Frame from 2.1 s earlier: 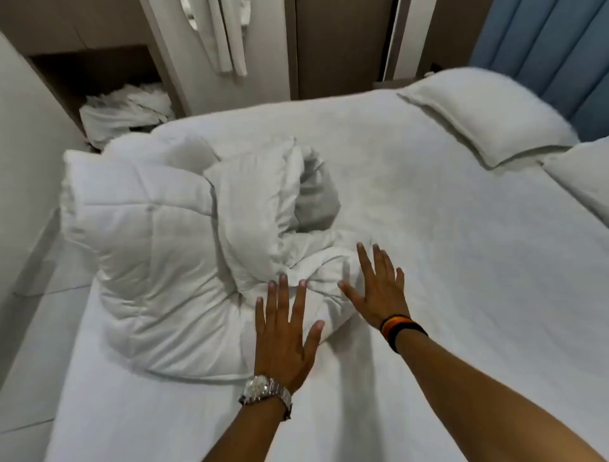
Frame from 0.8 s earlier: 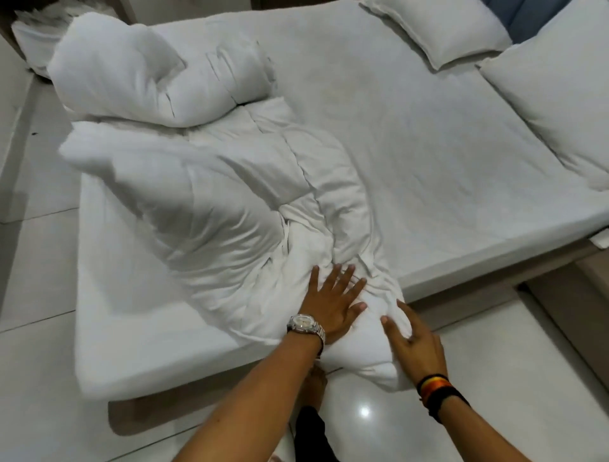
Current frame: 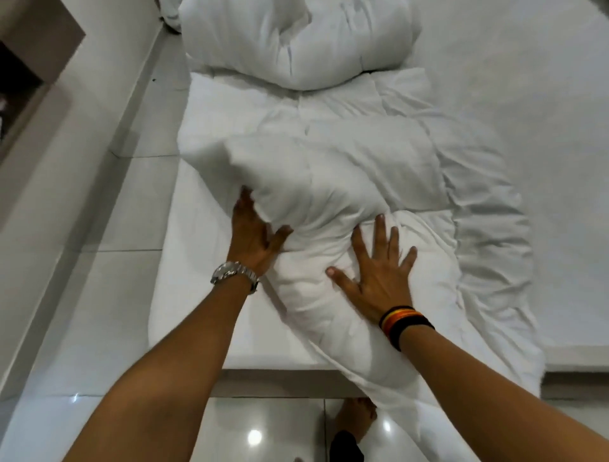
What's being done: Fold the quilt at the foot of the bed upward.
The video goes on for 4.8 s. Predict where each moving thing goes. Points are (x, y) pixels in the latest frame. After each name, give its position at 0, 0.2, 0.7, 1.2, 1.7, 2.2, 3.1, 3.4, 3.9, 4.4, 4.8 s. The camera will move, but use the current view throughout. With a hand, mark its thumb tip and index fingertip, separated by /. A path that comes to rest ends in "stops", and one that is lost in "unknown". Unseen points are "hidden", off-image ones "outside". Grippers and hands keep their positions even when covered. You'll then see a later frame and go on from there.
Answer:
white quilt: (352, 181) (341, 187) (286, 251) (256, 295) (301, 264) (337, 256) (268, 185) (282, 159) (244, 107) (214, 36) outside
left hand: (292, 223)/(259, 196) (295, 225)/(272, 196) (144, 383)/(129, 356) (168, 448)/(148, 407) (348, 351)/(334, 310) (407, 340)/(392, 302) (170, 272)/(143, 251) (164, 169)/(149, 168) (204, 113)/(192, 108) (189, 25)/(177, 20) outside
right hand: (332, 268)/(357, 225) (330, 263)/(354, 223) (235, 367)/(255, 306) (311, 427)/(342, 371) (423, 334)/(479, 314) (470, 329)/(509, 306) (209, 265)/(240, 235) (203, 212)/(235, 190) (208, 166)/(237, 151) (206, 56)/(238, 47) outside

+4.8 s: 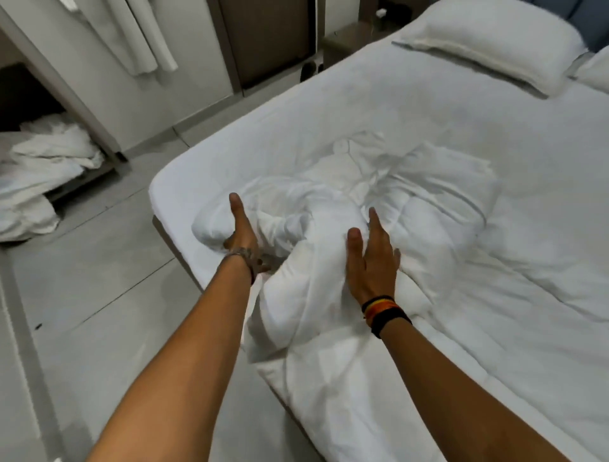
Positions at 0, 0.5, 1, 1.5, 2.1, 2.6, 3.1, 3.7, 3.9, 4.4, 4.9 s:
white quilt: (390, 276) (328, 216) (271, 183) (263, 175) (261, 163) (245, 162) (251, 134) (261, 129) (257, 133) (238, 128) (238, 103)
left hand: (233, 193)/(236, 239) (258, 162)/(230, 158) (178, 146)/(151, 129) (229, 116)/(220, 99) (269, 123)/(276, 106) (218, 102)/(214, 82) (264, 85)/(275, 73) (283, 95)/(298, 89) (277, 93)/(294, 89) (267, 93)/(288, 87) (263, 88)/(289, 84)
right hand: (357, 228)/(374, 210) (257, 211)/(296, 186) (198, 180)/(226, 166) (230, 150)/(260, 140) (240, 134)/(272, 134) (220, 131)/(248, 135) (241, 104)/(265, 111) (255, 105)/(275, 115) (236, 119)/(248, 134) (172, 143)/(148, 175) (159, 124)/(135, 154)

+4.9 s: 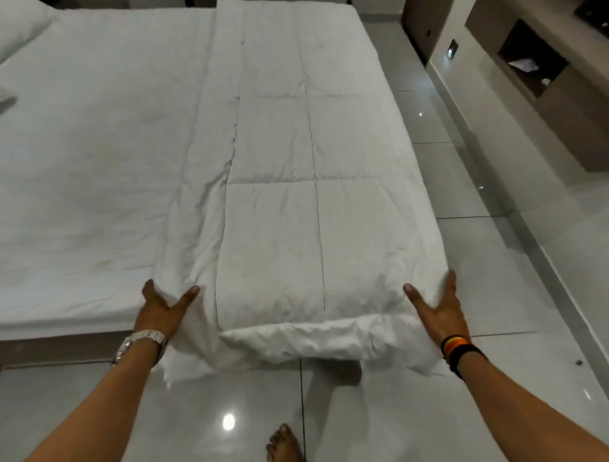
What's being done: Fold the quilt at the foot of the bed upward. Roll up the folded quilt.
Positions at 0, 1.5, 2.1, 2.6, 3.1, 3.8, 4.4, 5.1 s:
white quilt: (295, 181) (305, 240) (305, 270) (315, 286) (328, 264) (311, 133) (310, 157) (296, 50)
right hand: (406, 286)/(452, 272) (385, 339)/(440, 330) (375, 366)/(396, 382) (359, 340)/(355, 344) (415, 402)/(445, 440) (384, 217)/(413, 225) (383, 226)/(440, 258) (358, 55)/(382, 53)

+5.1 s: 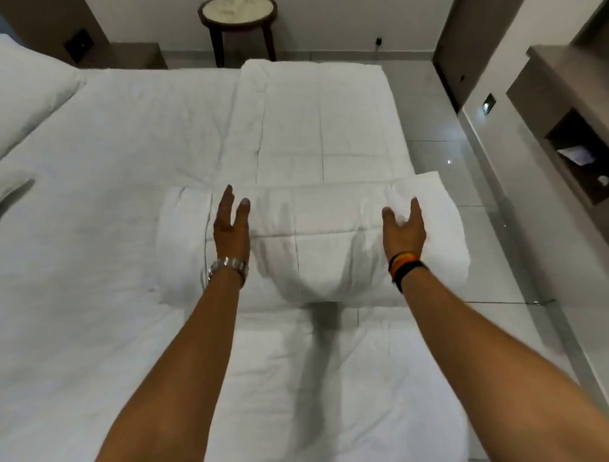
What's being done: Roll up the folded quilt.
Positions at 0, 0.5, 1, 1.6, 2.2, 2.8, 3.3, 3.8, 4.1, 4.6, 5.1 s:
white quilt: (314, 205) (309, 203) (320, 220) outside (321, 306) (320, 261) (336, 440) (343, 442) (328, 308) (327, 253) (326, 251)
left hand: (246, 202)/(230, 188) (250, 239)/(206, 266) (258, 265)/(210, 278) outside (222, 336)/(181, 321) (258, 296)/(205, 315) outside (223, 432)/(132, 421) (249, 328)/(218, 301) (267, 264)/(228, 255) (246, 260)/(223, 319)
right hand: (385, 211)/(414, 202) (368, 228)/(410, 270) (389, 252)/(433, 274) outside (416, 331)/(457, 333) (383, 301)/(434, 332) outside (452, 415)/(535, 412) (380, 317)/(421, 298) (375, 279)/(411, 269) (377, 273)/(432, 284)

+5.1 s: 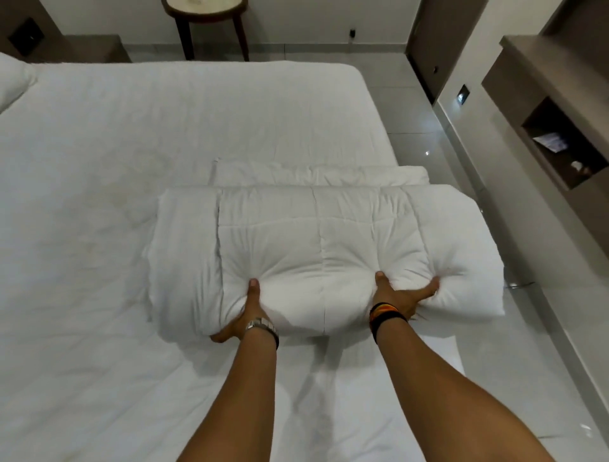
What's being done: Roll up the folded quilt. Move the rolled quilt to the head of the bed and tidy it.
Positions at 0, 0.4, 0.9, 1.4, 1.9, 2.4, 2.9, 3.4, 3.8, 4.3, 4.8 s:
white quilt: (324, 252) (333, 320) outside (336, 376) (327, 319) (324, 322) (340, 351) (334, 347) (330, 353) (328, 352) (259, 390)
left hand: (239, 269)/(215, 333) (251, 339)/(201, 382) outside (303, 346)/(270, 314) (295, 273)/(269, 250) (293, 283)/(268, 257) (259, 307)/(217, 279) (263, 305)/(218, 287) (284, 382)/(236, 404) (316, 421)/outside outside
right hand: (377, 272)/(434, 280) (406, 329)/(456, 325) outside/(491, 427) (356, 328)/(373, 293) (350, 268)/(362, 243) (357, 288)/(372, 256) (385, 315)/(399, 270) (328, 295)/(328, 251) (306, 269)/(310, 250) (311, 277)/(320, 269) (284, 280)/(289, 272)

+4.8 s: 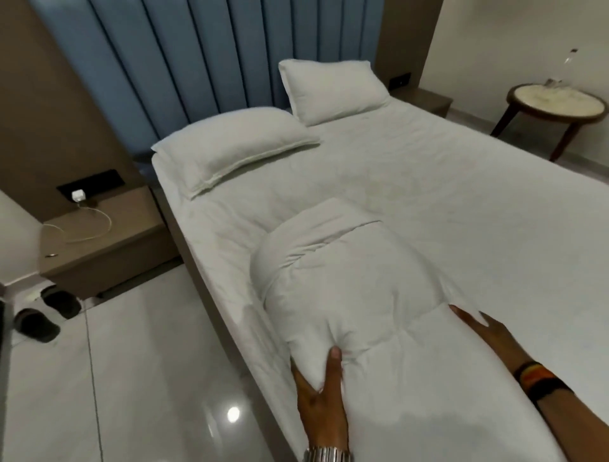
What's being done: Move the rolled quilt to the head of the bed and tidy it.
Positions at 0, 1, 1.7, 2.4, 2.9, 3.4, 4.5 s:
white quilt: (385, 338) (187, 80) (211, 87) (192, 73) (205, 91) (209, 109) (209, 109)
white pillow: (233, 143) hidden hidden (244, 140) (231, 138) (250, 125) (210, 87)
left hand: (339, 353)/(296, 346) (177, 5)/(182, 12) (216, 78)/(220, 73) (221, 96)/(229, 82) (222, 124)/(236, 118) (238, 136)/(245, 144) (209, 85)/(211, 76)
right hand: (456, 307)/(456, 314) (236, 58)/(245, 82) (232, 93)/(238, 106) (236, 129)/(246, 154) (236, 130)/(243, 134) (240, 97)/(247, 99) (203, 92)/(225, 88)

